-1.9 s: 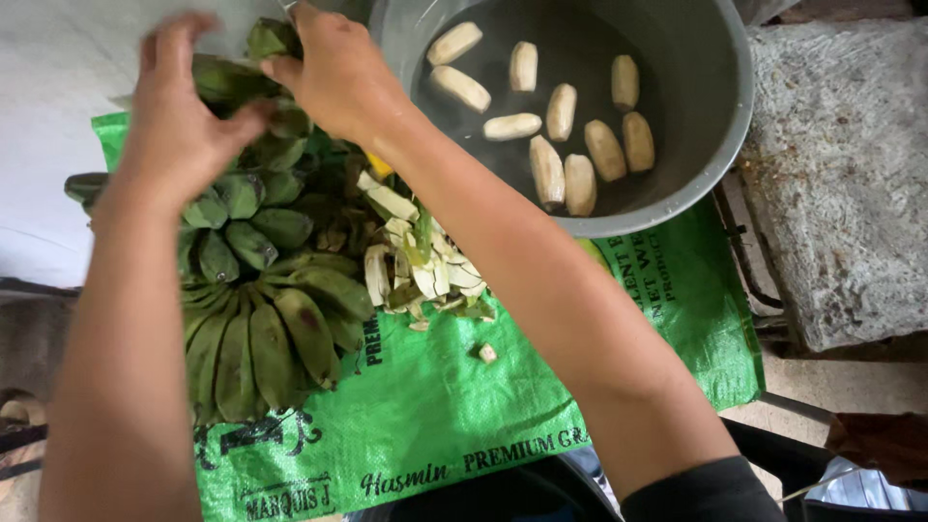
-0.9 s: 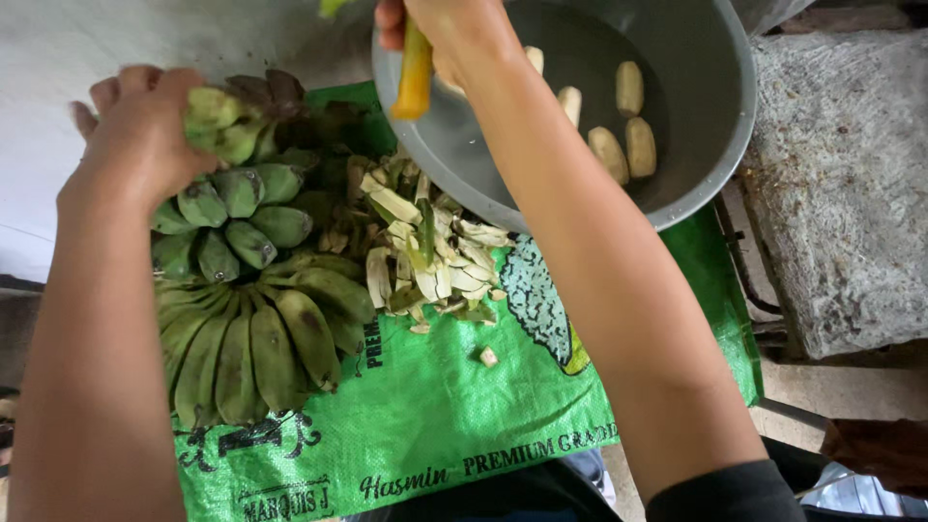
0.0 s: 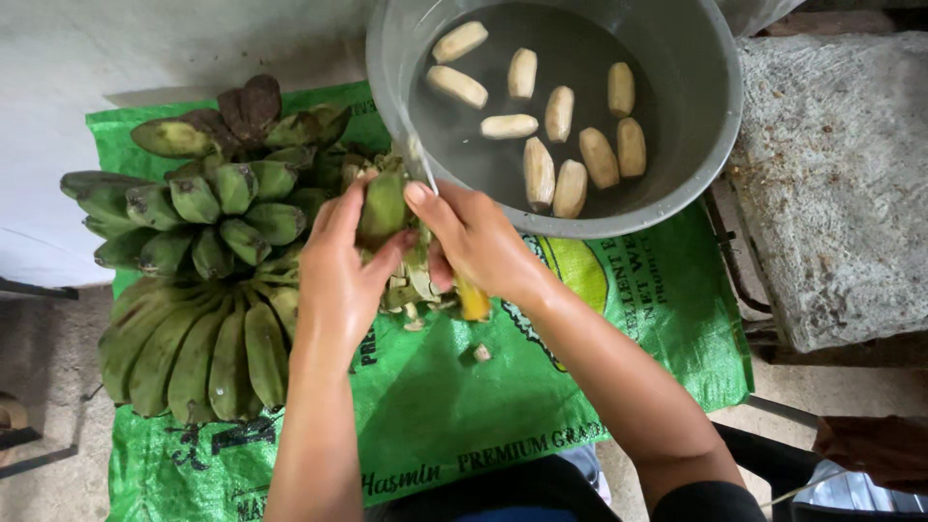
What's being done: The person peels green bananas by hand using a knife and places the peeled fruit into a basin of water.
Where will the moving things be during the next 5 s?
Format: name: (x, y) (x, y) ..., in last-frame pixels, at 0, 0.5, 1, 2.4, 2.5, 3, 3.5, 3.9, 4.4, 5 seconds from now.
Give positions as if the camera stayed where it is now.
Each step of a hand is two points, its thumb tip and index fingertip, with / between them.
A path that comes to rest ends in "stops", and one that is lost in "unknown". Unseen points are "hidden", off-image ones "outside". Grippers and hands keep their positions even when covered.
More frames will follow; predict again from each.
yellow-handled knife: (439, 210) (422, 270) (425, 286) (367, 234) (363, 219) (414, 224) (373, 217) (385, 247) (389, 255) (375, 259)
single green banana: (381, 207) (384, 249) (388, 258) (369, 217) (374, 218) (298, 209) (350, 205) (352, 223) (352, 224) (339, 230)
left hand: (406, 239)/(368, 175) (396, 283)/(380, 221) (393, 289)/(381, 225) (380, 267)/(375, 228) (375, 269)/(376, 240) (312, 239)/(277, 190) (371, 239)/(334, 188) (358, 263)/(345, 194) (344, 277)/(335, 191) (337, 273)/(340, 197)
right hand: (414, 199)/(415, 228) (410, 290)/(411, 213) (415, 310)/(417, 224) (372, 252)/(382, 190) (370, 248)/(380, 188) (384, 199)/(395, 164) (364, 232)/(366, 176) (377, 283)/(368, 182) (382, 295)/(370, 182) (373, 292)/(362, 188)

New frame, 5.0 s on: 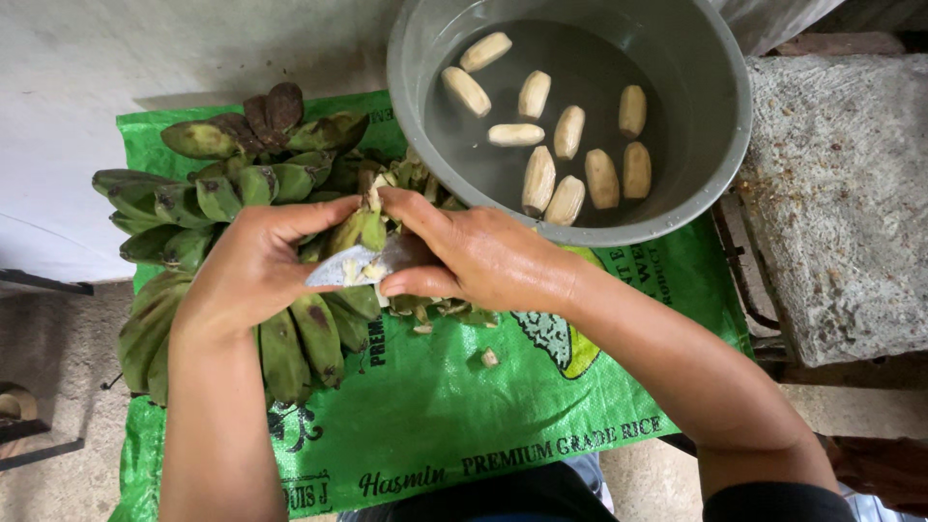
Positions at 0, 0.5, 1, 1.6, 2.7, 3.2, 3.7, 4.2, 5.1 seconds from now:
yellow-handled knife: (394, 261) (391, 248) (402, 219) (399, 204) (397, 245) (392, 242) (390, 238) (412, 240) (419, 246)
single green banana: (360, 232) (365, 229) (368, 208) (364, 194) (374, 214) (370, 221) (375, 228) (349, 240) (367, 209)
left hand: (355, 274)/(361, 201) (368, 274)/(374, 208) (382, 243)/(354, 214) (391, 238)/(335, 193) (388, 261)/(363, 212) (391, 256)/(365, 211) (391, 260)/(373, 216) (365, 244)/(340, 220) (374, 219)/(366, 195)
right hand: (391, 293)/(386, 193) (391, 273)/(385, 195) (402, 245)/(398, 174) (405, 223)/(405, 187) (390, 270)/(383, 187) (385, 254)/(368, 207) (389, 253)/(393, 223) (398, 229)/(383, 229) (427, 239)/(399, 211)

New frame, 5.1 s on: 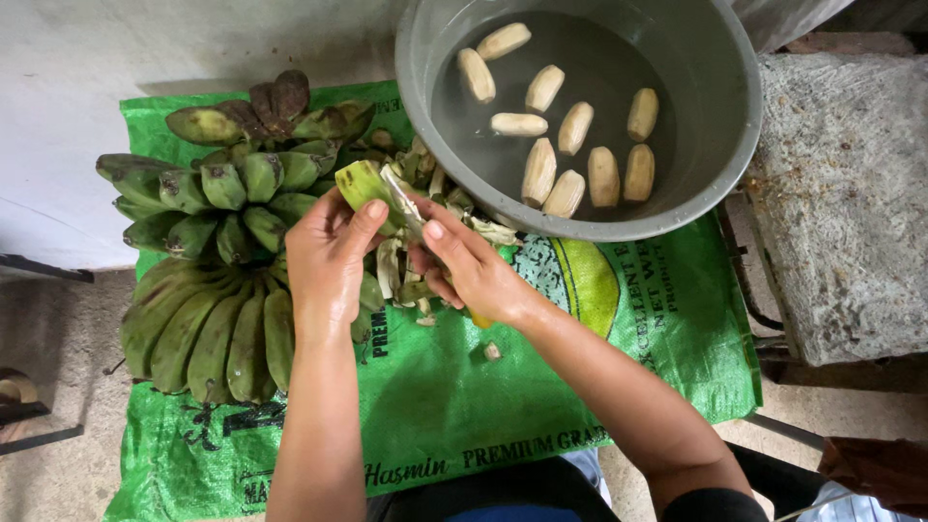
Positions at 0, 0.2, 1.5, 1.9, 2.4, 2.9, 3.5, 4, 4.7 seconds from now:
yellow-handled knife: (422, 232) (423, 229) (422, 223) (425, 223) (426, 231) (418, 227) (419, 226) (446, 255) (458, 253)
single green banana: (370, 194) (374, 194) (374, 194) (377, 199) (383, 202) (377, 200) (378, 205) (382, 217) (382, 217)
left hand: (377, 204)/(369, 180) (380, 204)/(372, 180) (398, 211)/(385, 185) (396, 217)/(389, 197) (397, 224)/(390, 197) (396, 225)/(375, 187) (401, 230)/(370, 183) (399, 243)/(391, 205) (381, 232)/(384, 199)
right hand: (431, 225)/(402, 197) (430, 227)/(401, 194) (429, 227)/(407, 204) (432, 228)/(416, 223) (430, 238)/(407, 205) (425, 233)/(402, 195) (427, 233)/(403, 198) (438, 230)/(408, 223) (448, 214)/(447, 259)

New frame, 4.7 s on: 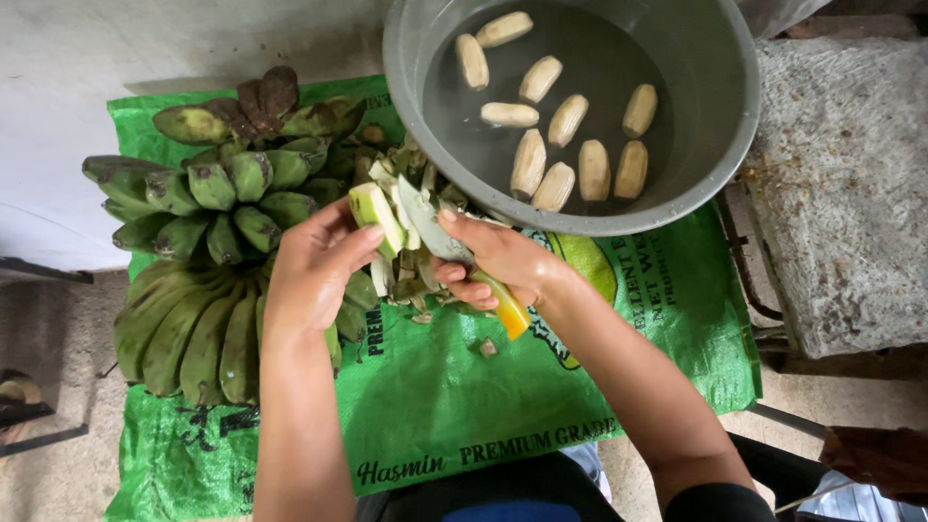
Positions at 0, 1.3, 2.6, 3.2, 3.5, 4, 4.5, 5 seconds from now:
yellow-handled knife: (452, 252) (404, 227) (407, 219) (427, 217) (440, 234) (408, 219) (397, 234) (407, 226)
single green banana: (376, 218) (360, 188) (370, 200) (372, 193) (352, 187) stops
left hand: (374, 232)/(377, 199) (363, 204)/(339, 156) (389, 223)/(356, 168) (373, 212)/(350, 148) (341, 195)/(332, 147) (341, 192)/(320, 155) (352, 190)/(318, 161) (356, 195)/(320, 167)
right hand: (442, 213)/(442, 258) (411, 243)/(402, 180) (405, 230)/(391, 173) (412, 203)/(394, 177) (417, 201)/(398, 181) (411, 230)/(425, 180) (399, 255)/(412, 183) (401, 249)/(411, 193)

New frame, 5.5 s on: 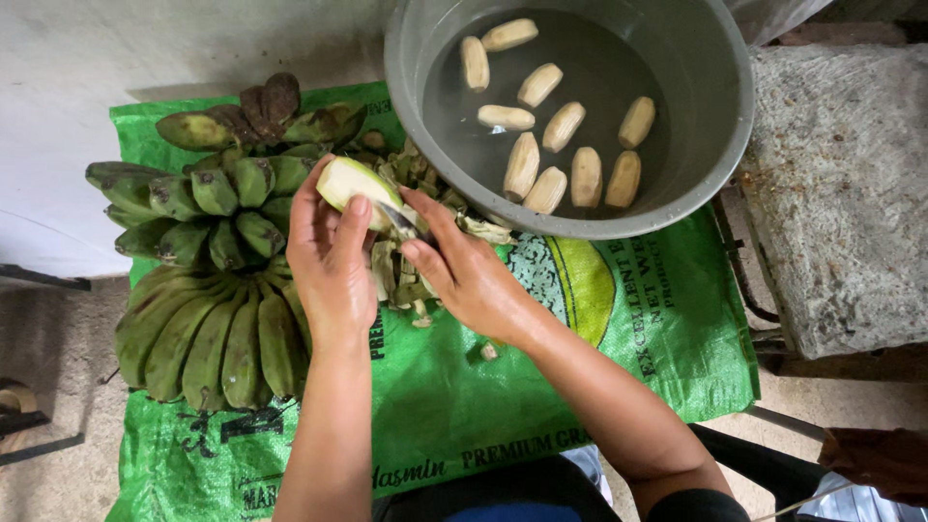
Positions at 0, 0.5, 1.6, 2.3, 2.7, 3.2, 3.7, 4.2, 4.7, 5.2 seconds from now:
yellow-handled knife: (406, 229) (398, 216) (400, 218) (405, 212) (430, 239) (439, 234) (406, 233) (400, 234) (410, 230) (425, 210)
single green banana: (358, 191) (352, 189) (360, 198) (368, 203) (366, 220) (339, 228) (353, 197) (359, 197) (360, 209) (376, 186)
left hand: (361, 203)/(331, 164) (362, 203)/(326, 161) (374, 212)/(346, 176) (382, 219)/(358, 179) (371, 231)/(366, 187) (349, 231)/(332, 193) (345, 207)/(328, 171) (346, 208)/(334, 167) (355, 223)/(338, 175) (390, 222)/(349, 179)
right hand: (407, 246)/(411, 187) (400, 240)/(405, 169) (404, 237)/(400, 176) (405, 226)/(396, 177) (419, 233)/(400, 207) (429, 233)/(421, 203) (404, 249)/(405, 190) (399, 255)/(402, 182) (413, 251)/(402, 191) (417, 233)/(419, 179)

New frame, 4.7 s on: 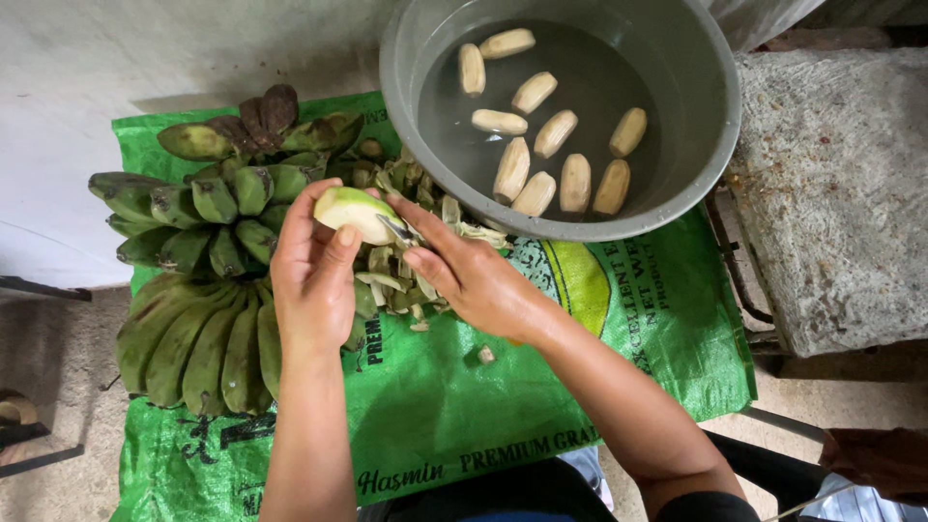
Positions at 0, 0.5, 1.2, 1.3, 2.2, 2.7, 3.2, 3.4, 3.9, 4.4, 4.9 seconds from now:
yellow-handled knife: (406, 235) (420, 216) (427, 219) (434, 226) (400, 199) (447, 237) (446, 254) (443, 255) (455, 273) (404, 244) (404, 237)
single green banana: (357, 215) (372, 192) (354, 177) (355, 187) (358, 175) (382, 184) (377, 210) (373, 219) (349, 197) (356, 198) (358, 200)
left hand: (352, 229)/(335, 182) (386, 227)/(346, 186) (363, 190)/(354, 159) (363, 200)/(360, 172) (374, 193)/(366, 163) (392, 212)/(388, 187) (387, 223)/(366, 181) (378, 229)/(369, 188) (335, 206)/(343, 180) (347, 200)/(346, 188) (351, 201)/(348, 188)
right hand: (409, 255)/(398, 197) (413, 238)/(415, 185) (406, 211)/(398, 171) (408, 219)/(396, 186) (396, 204)/(391, 158) (423, 214)/(411, 183) (424, 221)/(403, 204) (422, 226)/(395, 211) (429, 228)/(416, 217) (402, 265)/(412, 195) (402, 258)/(403, 191)

